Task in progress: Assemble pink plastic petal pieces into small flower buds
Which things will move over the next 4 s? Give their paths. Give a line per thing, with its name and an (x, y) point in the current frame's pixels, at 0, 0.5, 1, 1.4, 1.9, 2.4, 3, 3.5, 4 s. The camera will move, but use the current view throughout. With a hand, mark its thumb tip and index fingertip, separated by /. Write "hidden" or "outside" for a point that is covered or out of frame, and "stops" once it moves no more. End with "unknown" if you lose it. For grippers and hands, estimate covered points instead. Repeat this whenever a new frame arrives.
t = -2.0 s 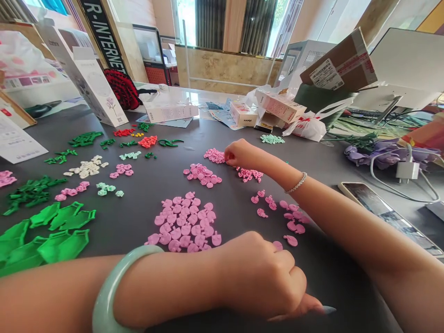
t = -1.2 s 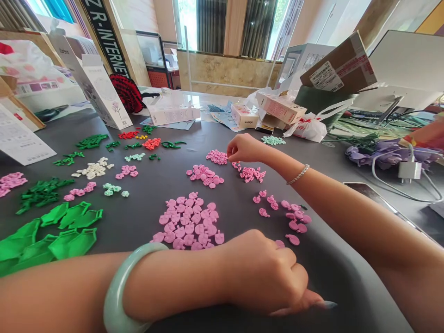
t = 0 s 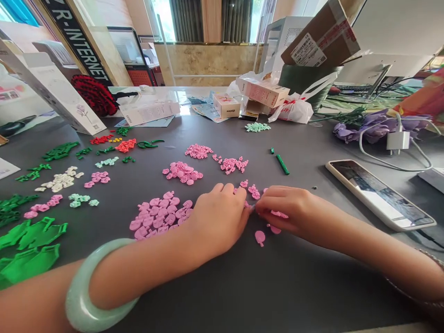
pink plastic flower bud: (247, 204) (251, 207) (262, 213) (261, 208) (262, 210) stops
tiny pink connector piece: hidden hidden hidden hidden (270, 200) (268, 198) (264, 203) (264, 204) (261, 209)
left hand: (244, 206)/(238, 209) (246, 205)/(236, 213) (260, 214)/(249, 217) (264, 211)/(248, 214) (258, 213)/(247, 222) (259, 217)/(249, 225) (259, 216)/(249, 225) stops
right hand: (264, 213)/(262, 222) (270, 199)/(267, 205) (263, 214)/(264, 219) (264, 209)/(265, 213) (269, 207)/(273, 210) (267, 198)/(271, 206) (267, 204)/(262, 205) (265, 205)/(262, 208) (263, 211)/(261, 213)

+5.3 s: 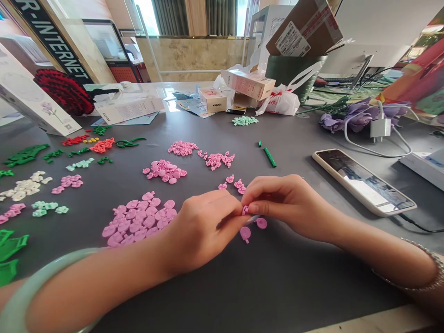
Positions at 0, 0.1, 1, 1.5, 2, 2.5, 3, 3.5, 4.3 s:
pink plastic flower bud: (245, 210) (245, 210) (243, 208) (242, 210) (248, 218) (251, 221) (250, 220) (247, 217) (245, 207)
left hand: (243, 215)/(237, 224) (244, 215)/(237, 225) (244, 213)/(239, 223) (246, 213)/(242, 223) (249, 223)/(247, 230) (246, 225)/(250, 229) (242, 224)/(248, 230) (246, 221)/(249, 225) (236, 194)/(234, 223)
right hand: (244, 210)/(245, 214) (245, 210)/(244, 214) (240, 208)/(244, 212) (240, 206)/(248, 213) (253, 212)/(249, 221) (256, 219)/(245, 223) (257, 217)/(243, 223) (253, 211)/(246, 222) (243, 210)/(252, 218)

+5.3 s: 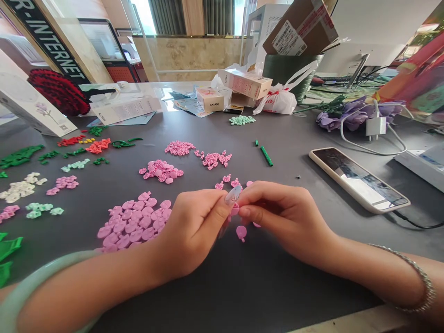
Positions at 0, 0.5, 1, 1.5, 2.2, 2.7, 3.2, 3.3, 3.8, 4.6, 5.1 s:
pink plastic flower bud: (234, 209) (237, 213) (238, 210) (239, 208) (229, 195) (230, 199) (233, 199) (233, 199) (235, 203) (236, 204) (236, 207)
pink plastic petal piece: hidden hidden hidden hidden (241, 206) (237, 192) (235, 196) (235, 197) (236, 202) hidden hidden
left hand: (229, 195)/(223, 230) (231, 206)/(222, 234) (237, 202)/(231, 241) (239, 201)/(234, 239) (228, 186)/(216, 231) (231, 187)/(212, 231) (231, 192)/(214, 231) (230, 193)/(215, 232) (234, 197)/(222, 237) (233, 200)/(223, 237) (233, 201)/(224, 241)
right hand: (235, 210)/(236, 217) (238, 218)/(240, 224) (240, 205)/(248, 220) (237, 207)/(245, 222) (246, 207)/(245, 217) (243, 193)/(236, 196) (244, 203)/(237, 203) (239, 204)/(237, 200) (240, 204)/(235, 207) (238, 208)/(239, 219) (239, 207)/(240, 221)

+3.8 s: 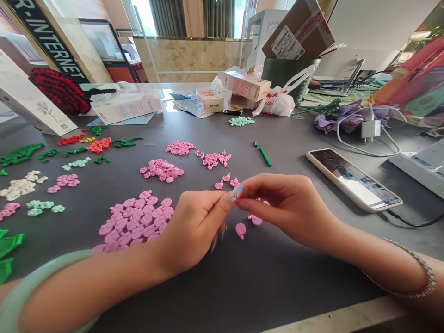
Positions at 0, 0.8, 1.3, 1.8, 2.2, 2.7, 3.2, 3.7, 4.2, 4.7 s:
pink plastic petal piece: hidden hidden hidden hidden (241, 206) (242, 195) (240, 193) (238, 202) (238, 205) hidden
left hand: (234, 194)/(222, 233) (233, 197)/(223, 233) (233, 198)/(224, 237) (234, 195)/(224, 231) (228, 189)/(214, 224) (230, 187)/(214, 225) (234, 190)/(217, 227) (238, 193)/(219, 231) (236, 197)/(228, 234) (233, 199)/(229, 235)
right hand: (240, 202)/(235, 204) (238, 205)/(239, 216) (239, 205)/(240, 218) (236, 204)/(235, 215) (243, 207)/(246, 216) (245, 192)/(249, 201) (241, 197)/(242, 194) (235, 210)/(239, 208) (238, 212)/(251, 209) (236, 211)/(256, 212)

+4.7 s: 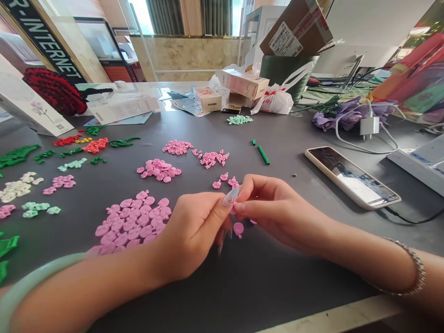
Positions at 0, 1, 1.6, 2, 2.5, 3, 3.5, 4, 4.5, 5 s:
pink plastic flower bud: (233, 208) (234, 201) (234, 200) (234, 204) (235, 205) (238, 227) (238, 210) (232, 189) hidden hidden
left hand: (229, 198)/(226, 235) (228, 194)/(222, 232) (230, 194)/(225, 231) (231, 196)/(228, 234) (232, 200)/(227, 237) (236, 225)/(227, 259) (246, 236)/(221, 260) (260, 263)/(227, 279) (279, 293)/(228, 281) (276, 293)/(229, 274)
right hand: (232, 211)/(252, 211) (233, 209)/(230, 205) (240, 201)/(233, 212) (238, 204)/(235, 218) (240, 204)/(240, 215) (243, 232)/(245, 239) (241, 212)/(238, 213) (235, 203)/(231, 199) (180, 156)/(174, 152) (181, 152)/(181, 156)

